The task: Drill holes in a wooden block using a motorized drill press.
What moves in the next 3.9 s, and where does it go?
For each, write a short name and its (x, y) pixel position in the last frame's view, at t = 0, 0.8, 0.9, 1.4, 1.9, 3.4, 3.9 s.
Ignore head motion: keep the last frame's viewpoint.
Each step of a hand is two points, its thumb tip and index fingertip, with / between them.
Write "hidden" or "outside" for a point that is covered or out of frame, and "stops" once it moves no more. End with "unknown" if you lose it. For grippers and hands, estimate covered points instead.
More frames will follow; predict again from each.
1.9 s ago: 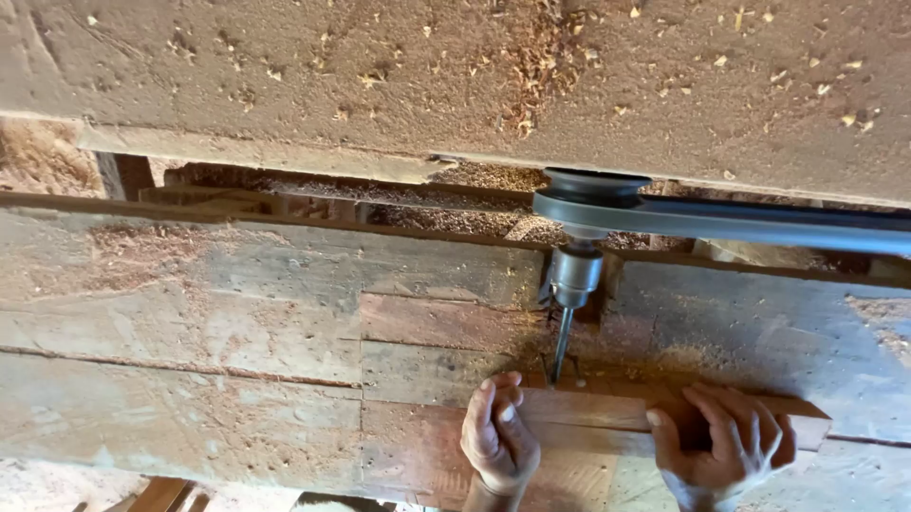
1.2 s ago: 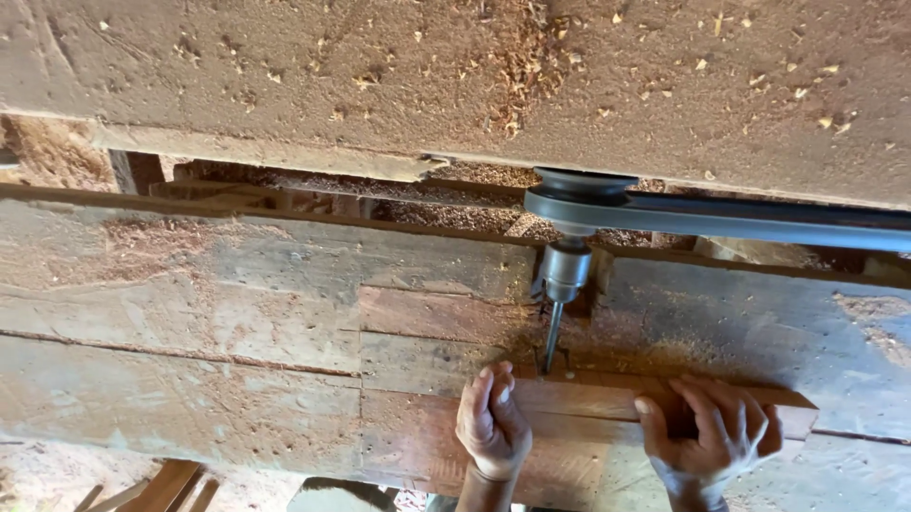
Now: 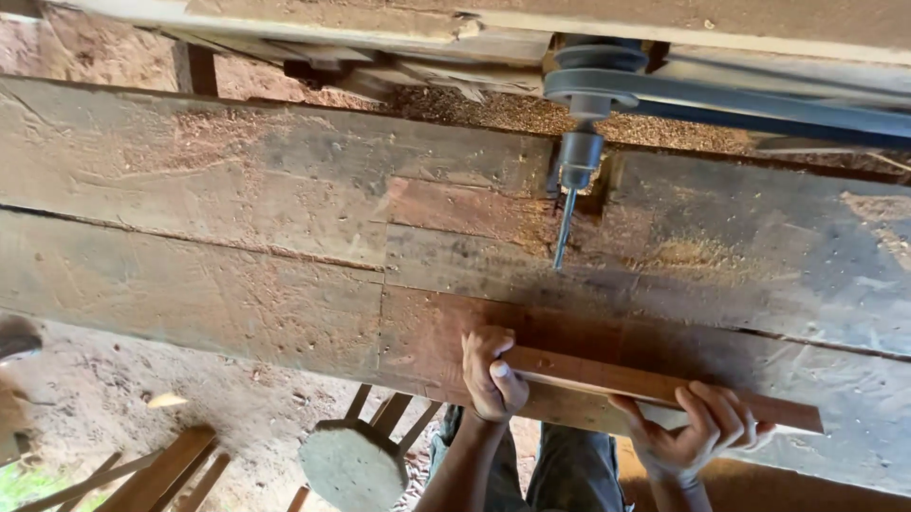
reddish wooden block: (655, 393) (626, 336) (625, 323) (626, 284) (627, 277) (660, 280) (655, 279)
left hand: (503, 356)/(511, 338) (498, 335)/(504, 304) (512, 350)/(513, 298) (486, 287)/(504, 277) (487, 274)/(501, 268) (509, 255)/(512, 254) (507, 253)/(513, 254)
right hand: (605, 396)/(677, 391) (613, 334)/(635, 321) (591, 334)/(621, 292) (554, 306)/(606, 270) (554, 295)/(604, 262) (571, 290)/(625, 255) (569, 285)/(623, 253)

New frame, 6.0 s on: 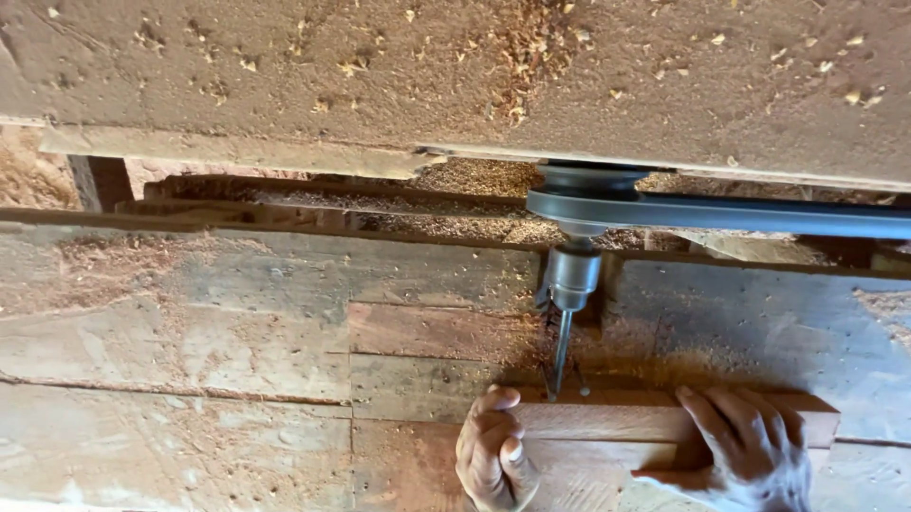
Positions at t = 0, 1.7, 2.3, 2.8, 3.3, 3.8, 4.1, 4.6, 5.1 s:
reddish wooden block: (666, 418) (666, 424) (663, 429) (651, 432) (665, 434) (662, 427) (663, 427) (672, 426) (659, 427)
left hand: (517, 439)/(523, 432) (519, 418)/(522, 413) (513, 426)/(513, 422) (511, 428)/(513, 432) (516, 435)/(516, 428) (512, 430)/(515, 429) (513, 426)/(515, 425) (519, 417)/(521, 413) (513, 425)/(516, 419)
right hand: (645, 511)/(706, 438) outside/(701, 449) (628, 462)/(686, 390) (627, 467)/(677, 395) (624, 470)/(681, 398) (620, 470)/(675, 392) (622, 471)/(680, 393) (625, 468)/(684, 396) (625, 457)/(681, 384)

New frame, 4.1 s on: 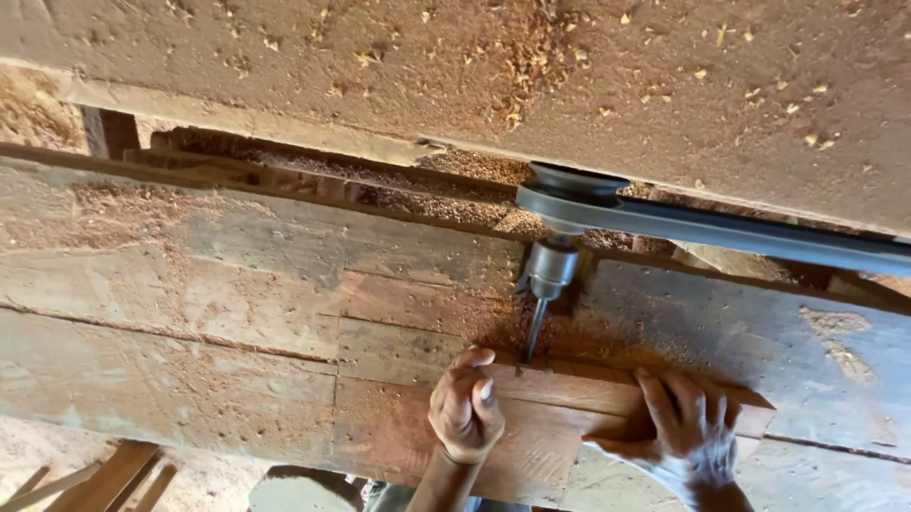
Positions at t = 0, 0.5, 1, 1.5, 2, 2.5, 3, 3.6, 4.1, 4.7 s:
reddish wooden block: (626, 394) (634, 393) (623, 394) (619, 396) (619, 398) (620, 393) (624, 402) (609, 400) (610, 392) (613, 389)
left hand: (489, 379)/(491, 380) (495, 371)/(498, 369) (489, 379)/(492, 375) (491, 381)/(495, 377) (497, 371)/(502, 369) (492, 381)/(496, 380) (494, 381)/(496, 381) (482, 399)/(487, 394) (477, 382)/(476, 383) (474, 370)/(473, 375)
right hand: (586, 436)/(647, 369) (589, 433)/(649, 371) (590, 426)/(648, 361) (592, 428)/(648, 366) (596, 423)/(657, 366) (590, 424)/(650, 364) (583, 438)/(649, 374) (624, 394)/(628, 368) (575, 431)/(625, 367) (579, 428)/(632, 365)

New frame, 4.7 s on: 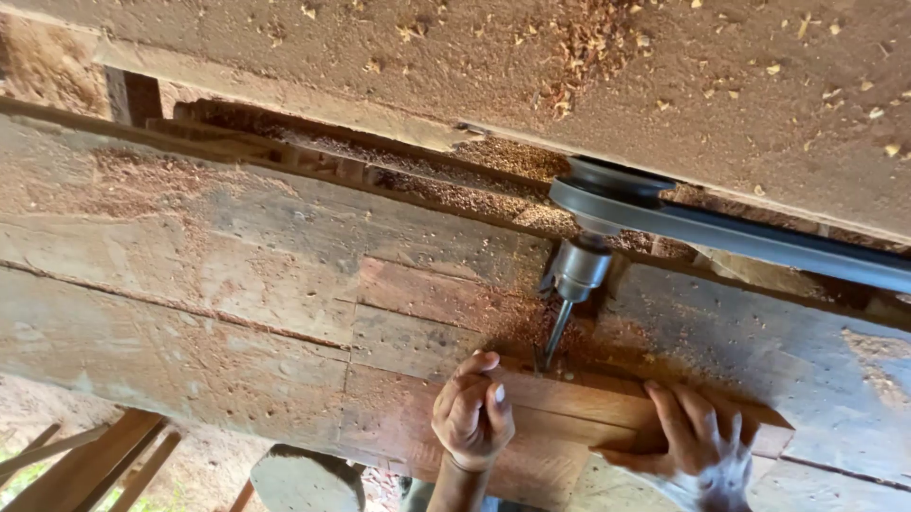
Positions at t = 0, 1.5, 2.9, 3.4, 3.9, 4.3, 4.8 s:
left hand: (498, 378)/(496, 383) (507, 375)/(503, 377) (507, 378)/(511, 359) (508, 378)/(513, 359) (504, 376)/(508, 357) (507, 379)/(512, 361) (517, 370)/(523, 353)

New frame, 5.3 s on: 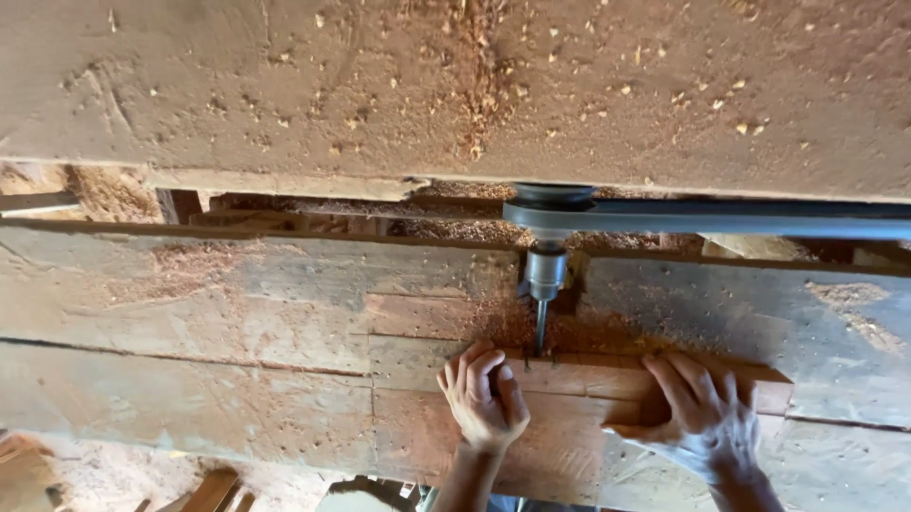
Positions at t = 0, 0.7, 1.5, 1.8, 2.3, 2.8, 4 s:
reddish wooden block: (642, 380) (642, 395) (628, 395) stops
left hand: (501, 369)/(502, 353) (501, 386)/(500, 366) (487, 390)/(486, 373) (486, 389)/(484, 370) (484, 390)/(479, 368) (485, 389)/(478, 368) (485, 373)/(485, 360)
right hand: (603, 430)/(655, 357) (602, 434)/(656, 360) (639, 435)/(695, 370) (628, 438)/(686, 365) (625, 442)/(678, 365) (622, 440)/(676, 369) (621, 439)/(688, 375)

